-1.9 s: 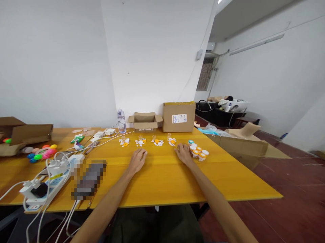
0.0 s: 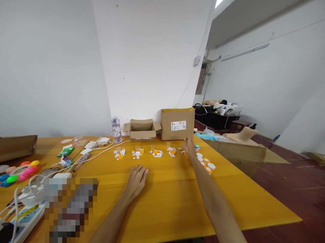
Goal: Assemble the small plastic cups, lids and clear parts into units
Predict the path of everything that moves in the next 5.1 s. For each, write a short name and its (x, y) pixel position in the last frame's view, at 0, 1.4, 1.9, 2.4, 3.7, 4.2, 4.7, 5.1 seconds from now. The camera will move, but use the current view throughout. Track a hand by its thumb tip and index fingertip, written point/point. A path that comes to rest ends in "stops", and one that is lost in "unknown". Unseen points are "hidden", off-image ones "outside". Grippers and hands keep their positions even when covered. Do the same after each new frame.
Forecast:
left hand: (147, 171)/(147, 177) (149, 172)/(149, 176) (148, 172)/(149, 177) (148, 172)/(149, 176) (147, 175)/(149, 172) (148, 175)/(150, 170) (147, 172)/(147, 170) (147, 170)/(146, 174)

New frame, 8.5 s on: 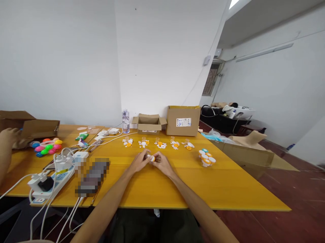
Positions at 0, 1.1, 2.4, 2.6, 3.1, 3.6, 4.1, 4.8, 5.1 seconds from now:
clear plastic cap: (149, 157) (149, 156) (149, 156) (149, 156) (149, 156) (142, 150) (132, 151) stops
left hand: (152, 157)/(151, 156) (152, 156)/(151, 157) (152, 157)/(151, 158) (152, 156)/(150, 159) (151, 156)/(150, 158) (143, 150)/(143, 152) (133, 154)/(134, 152) (146, 155)/(148, 153) (151, 158)/(151, 159)

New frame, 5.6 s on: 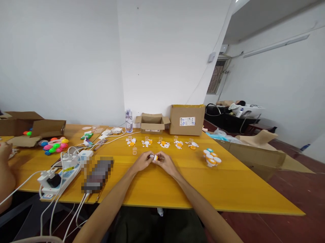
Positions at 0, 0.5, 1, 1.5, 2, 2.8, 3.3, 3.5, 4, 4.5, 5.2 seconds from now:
left hand: (153, 158)/(154, 160) (154, 157)/(155, 159) (153, 156)/(155, 158) (151, 153)/(153, 153) (152, 154)/(152, 153) (157, 157)/(155, 157) (158, 158)/(158, 157) (158, 158)/(157, 157) (157, 158)/(157, 158) (143, 154)/(146, 154) (140, 155)/(144, 154)
right hand: (152, 161)/(154, 159) (152, 161)/(155, 159) (152, 161)/(155, 158) (152, 164)/(154, 160) (151, 166)/(151, 160) (155, 154)/(154, 157) (156, 153)/(156, 160) (156, 153)/(156, 161) (156, 152)/(156, 163) (157, 152)/(157, 159) (155, 156)/(154, 159)

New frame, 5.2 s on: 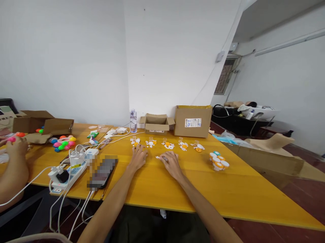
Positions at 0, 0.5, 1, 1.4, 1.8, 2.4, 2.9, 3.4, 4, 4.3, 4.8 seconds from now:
left hand: (144, 155)/(148, 155) (155, 153)/(158, 153) (160, 155)/(159, 155) (162, 159)/(161, 155) (162, 160)/(159, 157) (162, 161)/(159, 158) (163, 162)/(160, 158) (162, 162)/(160, 158) (158, 158)/(159, 158) (152, 157)/(154, 158) (147, 156)/(150, 154)
right hand: (160, 157)/(158, 160) (160, 155)/(156, 157) (159, 156)/(156, 158) (160, 155)/(158, 159) (161, 155)/(158, 160) (161, 156)/(160, 162) (161, 156)/(160, 162) (161, 156)/(160, 163) (161, 156)/(160, 163) (161, 156)/(159, 161) (156, 162)/(155, 164)

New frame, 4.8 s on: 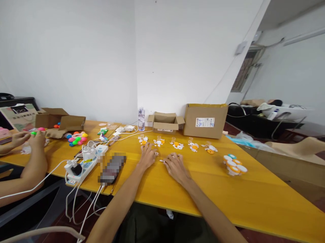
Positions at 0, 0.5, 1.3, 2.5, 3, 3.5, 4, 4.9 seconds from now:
white and orange plastic cup: hidden hidden (174, 159) (173, 159) (170, 159) (169, 160) stops
small white plastic insert: (162, 161) (159, 159) (154, 154) hidden hidden (150, 153) stops
left hand: (155, 154)/(158, 153) (153, 153)/(156, 154) (148, 152)/(153, 151) (152, 153)/(155, 152) (150, 151)/(154, 152) (164, 165)/(169, 155) (167, 164)/(169, 157) (168, 163)/(169, 159)
right hand: (164, 161)/(163, 163) (162, 160)/(160, 162) (156, 155)/(154, 156) (173, 160)/(172, 159) (168, 162)/(166, 157) (168, 161)/(166, 161) (167, 161)/(163, 163) (168, 161)/(167, 164)

